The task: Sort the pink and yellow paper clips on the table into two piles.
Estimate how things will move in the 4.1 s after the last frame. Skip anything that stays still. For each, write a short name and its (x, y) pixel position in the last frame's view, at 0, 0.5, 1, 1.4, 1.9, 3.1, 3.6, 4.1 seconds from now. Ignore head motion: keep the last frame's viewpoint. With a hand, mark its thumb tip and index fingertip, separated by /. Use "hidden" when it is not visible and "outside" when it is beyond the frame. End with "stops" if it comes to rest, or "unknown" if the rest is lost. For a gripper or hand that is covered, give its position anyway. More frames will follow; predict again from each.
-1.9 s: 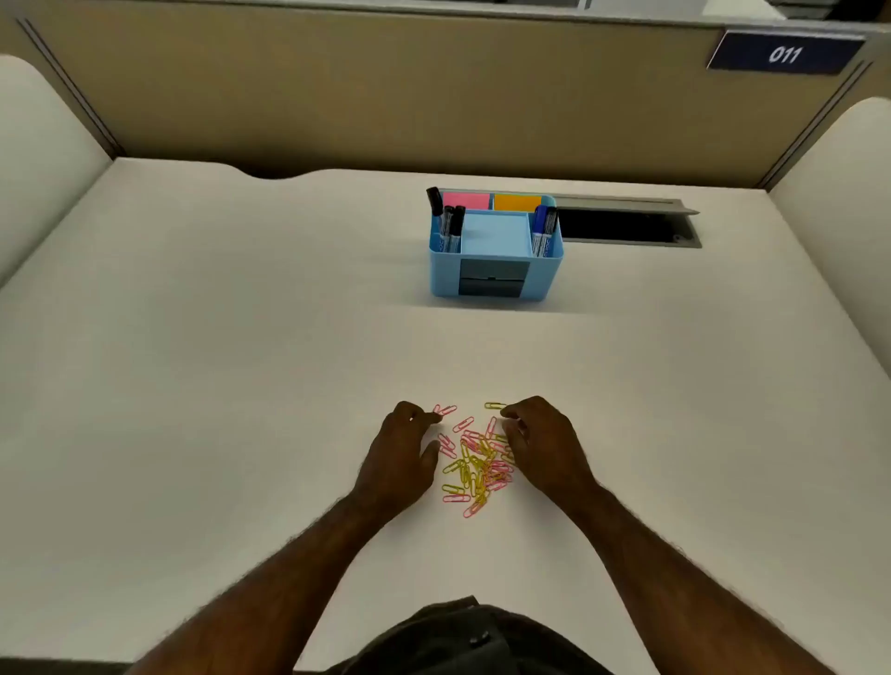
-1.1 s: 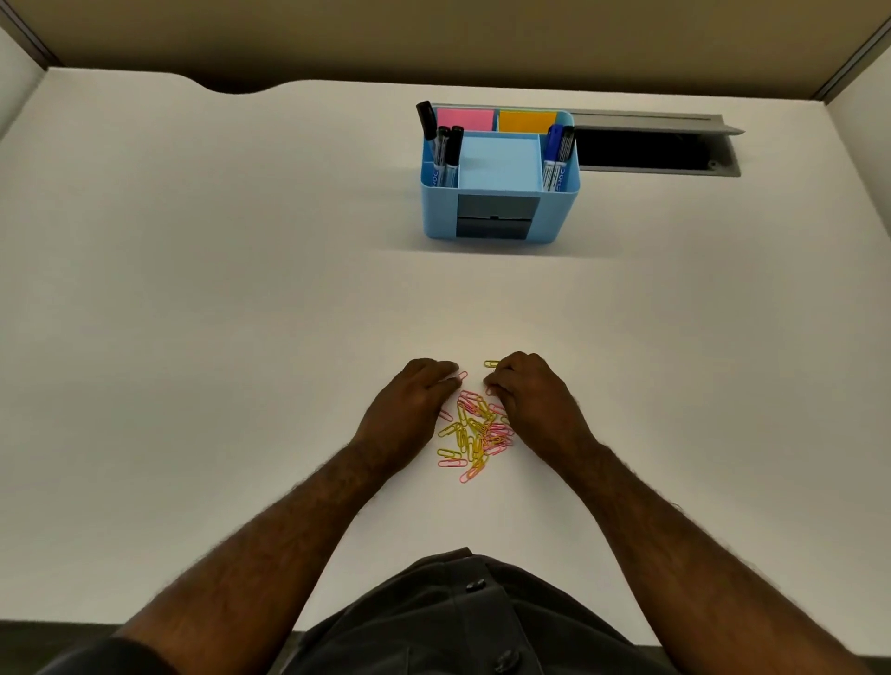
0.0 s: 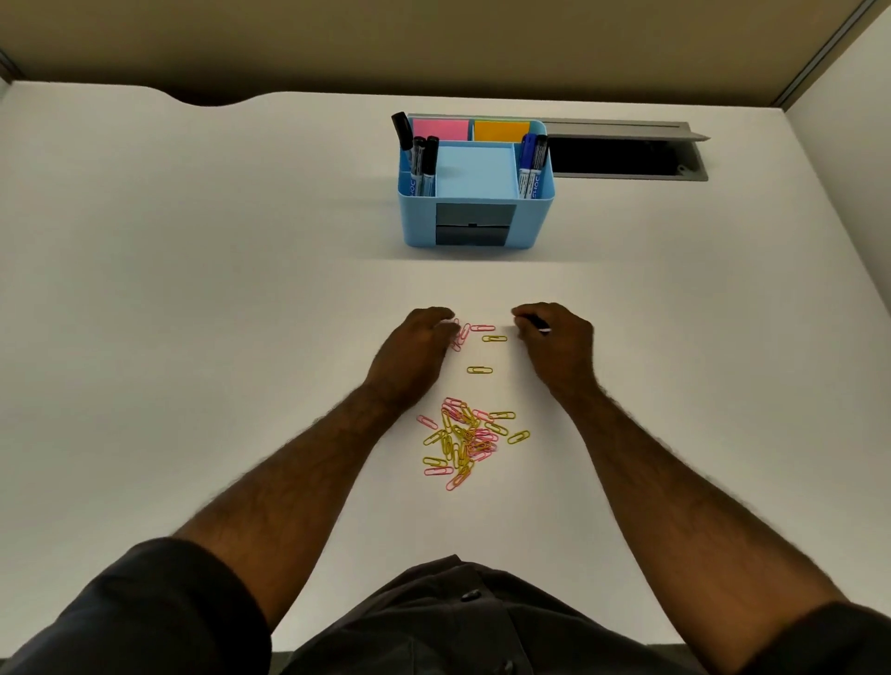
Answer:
pink paper clips: (465, 390) (463, 412) (463, 412) (463, 412) (462, 411) (461, 381) (458, 363) (462, 346)
yellow paper clips: (464, 436) (463, 433) (460, 436) (463, 438) (468, 433) (456, 439) (459, 435) (509, 411)
left hand: (452, 339)/(456, 323) (425, 398)/(430, 374) (424, 422)/(425, 396) (425, 422)/(428, 398) (427, 426)/(431, 406) (434, 381)/(436, 366) (435, 393)/(451, 375) (465, 393)/(499, 356)
right hand: (521, 321)/(516, 312) (503, 358)/(498, 345) (496, 385)/(487, 379) (548, 386)/(541, 377) (545, 407)/(539, 403) (485, 370)/(488, 365) (495, 385)/(493, 377) (553, 396)/(552, 382)

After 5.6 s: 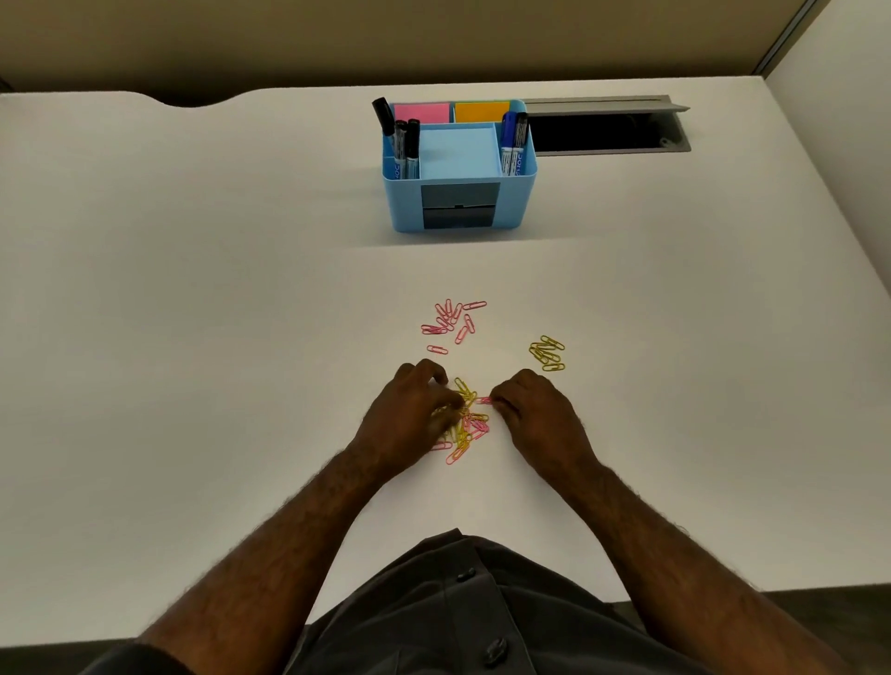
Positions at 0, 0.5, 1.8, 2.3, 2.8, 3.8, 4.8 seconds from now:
yellow paper clips: (501, 387) (475, 398) (519, 366) (539, 359) stops
left hand: (463, 410)/(464, 395) (458, 404)/(459, 391) (450, 432)/(451, 412) (424, 408)/(428, 400) (478, 418)/(477, 404) (431, 387)/(406, 348) (478, 386)/(482, 373)
right hand: (497, 401)/(495, 396) (475, 335)/(478, 334) (510, 370)/(509, 366) (489, 416)/(491, 413) (512, 400)/(514, 397) (463, 379)/(456, 368) (493, 413)/(493, 399)

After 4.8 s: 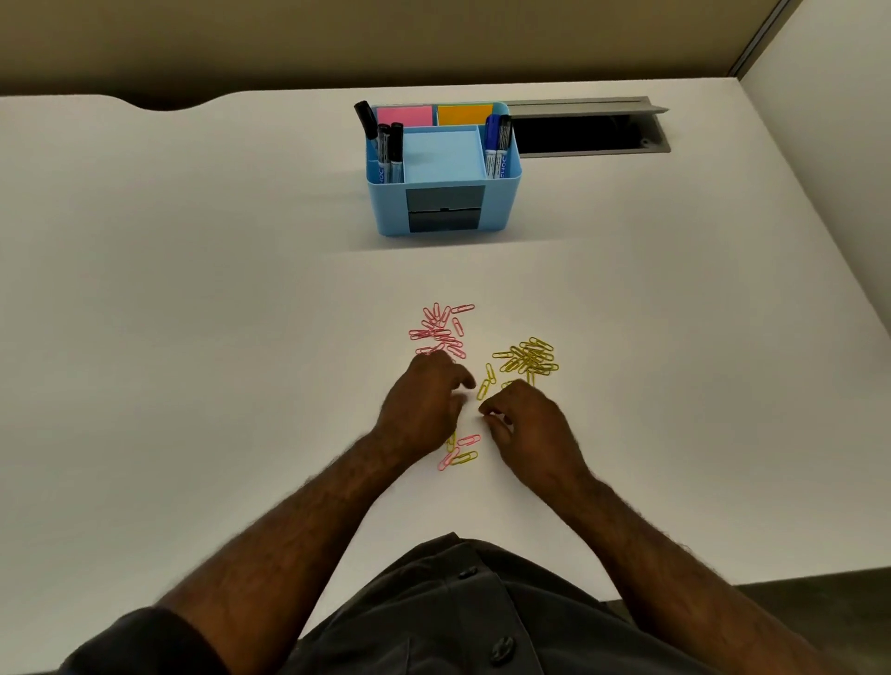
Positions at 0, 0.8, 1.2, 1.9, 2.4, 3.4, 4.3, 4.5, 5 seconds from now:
yellow paper clips: (525, 360) (525, 362) (524, 361) (522, 358) (522, 360) (524, 359) (526, 358) (525, 357) (503, 362)
left hand: (468, 390)/(472, 376) (456, 426)/(464, 414) (421, 421)/(442, 389) (412, 393)/(420, 358) (433, 398)/(423, 374) (425, 383)/(431, 367) (375, 381)/(388, 363) (389, 376)/(396, 361) (471, 350)/(476, 306)
right hand: (483, 416)/(483, 403) (468, 468)/(467, 445) (465, 457)/(457, 435) (504, 415)/(505, 386) (474, 482)/(466, 454) (491, 416)/(494, 405) (438, 408)/(439, 385) (463, 411)/(463, 387) (473, 367)/(487, 317)

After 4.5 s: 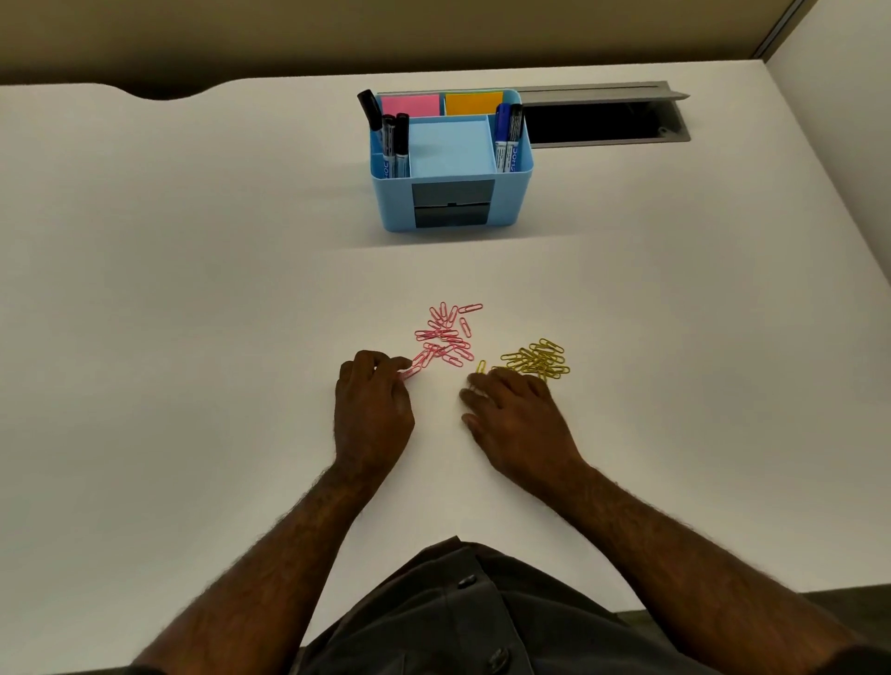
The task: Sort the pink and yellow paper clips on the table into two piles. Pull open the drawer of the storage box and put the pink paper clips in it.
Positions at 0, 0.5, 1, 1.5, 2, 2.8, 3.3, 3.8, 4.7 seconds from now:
pink paper clips: (444, 338) (452, 332) (438, 344) (423, 356) (408, 375) (416, 369) stops
yellow paper clips: (535, 360) (514, 364) (502, 362) (505, 366) (520, 369) (493, 354) stops
translucent gray drawer: (452, 193) (452, 193) (452, 193) (452, 193) (452, 193) (452, 193) (452, 193) (452, 193) (457, 218)
left hand: (394, 379)/(401, 363) (479, 352)/(484, 306) (446, 350)/(452, 334) (423, 366)/(429, 347) (398, 427)/(363, 369) (431, 396)/(404, 340) (423, 350)/(394, 311) (429, 241)/(396, 164) (402, 243)/(397, 169)
right hand: (470, 415)/(470, 390) (481, 370)/(496, 318) (498, 351)/(497, 347) (499, 352)/(495, 352) (510, 416)/(542, 353) (482, 378)/(501, 335) (476, 334)/(496, 314) (452, 214)/(446, 226) (454, 223)/(445, 245)

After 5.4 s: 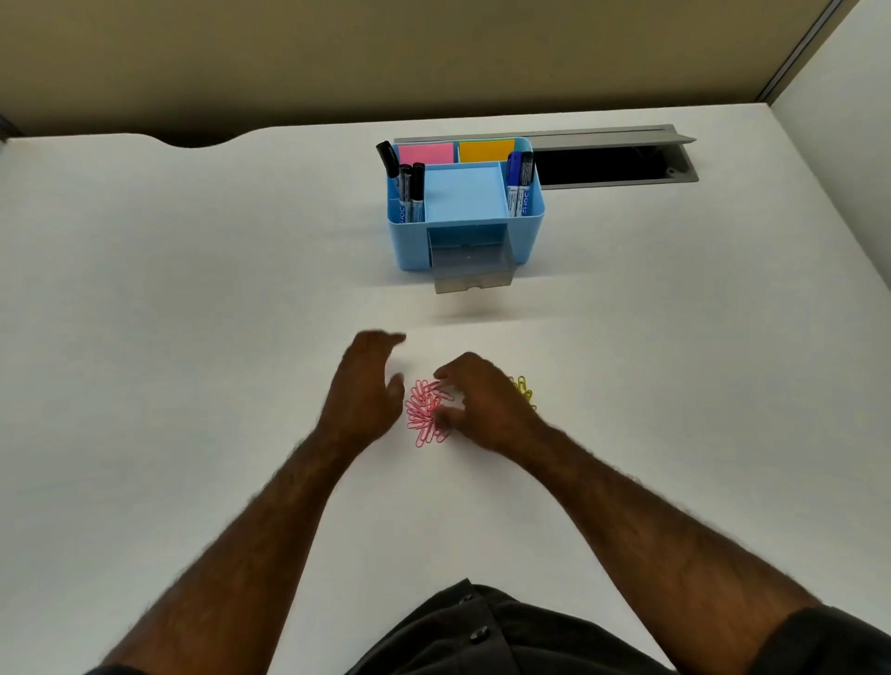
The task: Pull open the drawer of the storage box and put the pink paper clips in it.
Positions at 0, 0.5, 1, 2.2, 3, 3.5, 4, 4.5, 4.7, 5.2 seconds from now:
pink paper clips: (429, 412) (429, 417) (432, 426) (435, 416) (437, 427) (431, 439) (439, 398) (469, 262) (464, 265) (459, 268)
left hand: (403, 376)/(401, 333) (438, 428)/(422, 404) (413, 424)/(418, 421) (470, 248)/(466, 235) (430, 424)/(428, 399) (400, 433)/(408, 432) (406, 392)/(407, 383) (467, 247)/(463, 241) (463, 247)/(459, 242) (421, 432)/(398, 403)
right hand: (431, 412)/(437, 372) (444, 417)/(428, 399) (449, 433)/(448, 421) (464, 244)/(474, 232) (438, 450)/(441, 409) (457, 439)/(449, 427) (460, 391)/(459, 385) (466, 238)/(477, 229) (464, 241)/(475, 235) (450, 426)/(452, 421)

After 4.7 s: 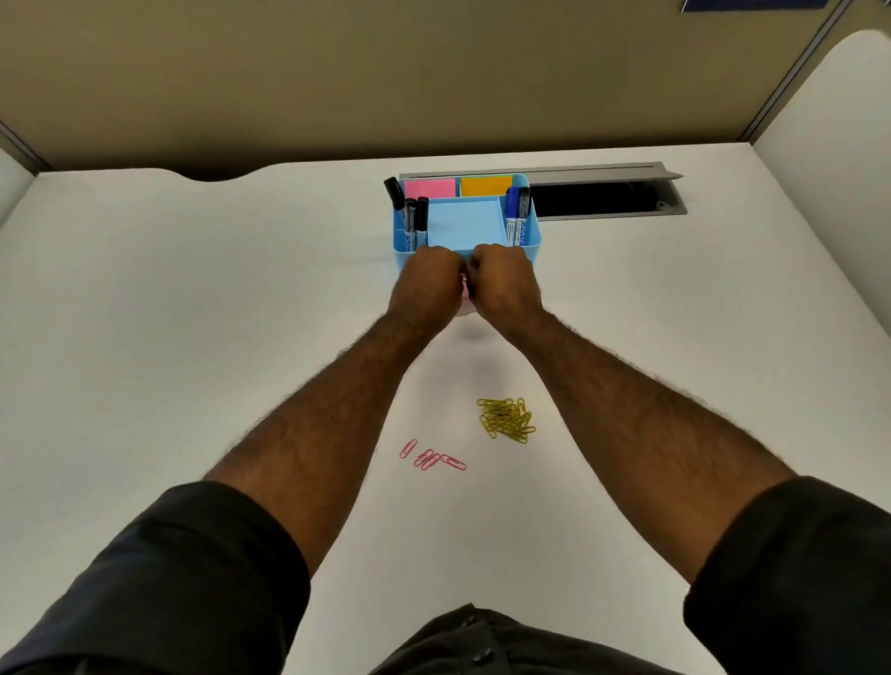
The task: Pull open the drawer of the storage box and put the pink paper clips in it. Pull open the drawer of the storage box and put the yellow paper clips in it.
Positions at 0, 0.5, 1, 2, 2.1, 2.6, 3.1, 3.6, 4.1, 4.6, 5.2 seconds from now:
translucent gray drawer: (466, 299) (466, 299) (466, 299) (466, 299) (466, 299) (466, 299) (466, 299) (471, 279) (469, 263) stops
translucent gray drawer: hidden hidden hidden hidden hidden hidden hidden hidden (467, 280) (467, 281) (469, 313)
left hand: (465, 273)/(461, 269) (424, 451)/(401, 423) (425, 460)/(424, 458) (417, 418)/(418, 421) (426, 372)/(429, 375) (464, 280)/(454, 272) (426, 289)/(422, 236) (416, 301)/(417, 238) stops
right hand: (466, 268)/(476, 263) (451, 445)/(454, 441) (451, 464)/(452, 453) (470, 400)/(469, 405) (475, 344)/(476, 350) (473, 268)/(486, 259) (488, 320)/(482, 315) (469, 297)/(476, 288) (465, 296)/(458, 300) (458, 271)/(454, 290) (467, 317)/(460, 341)

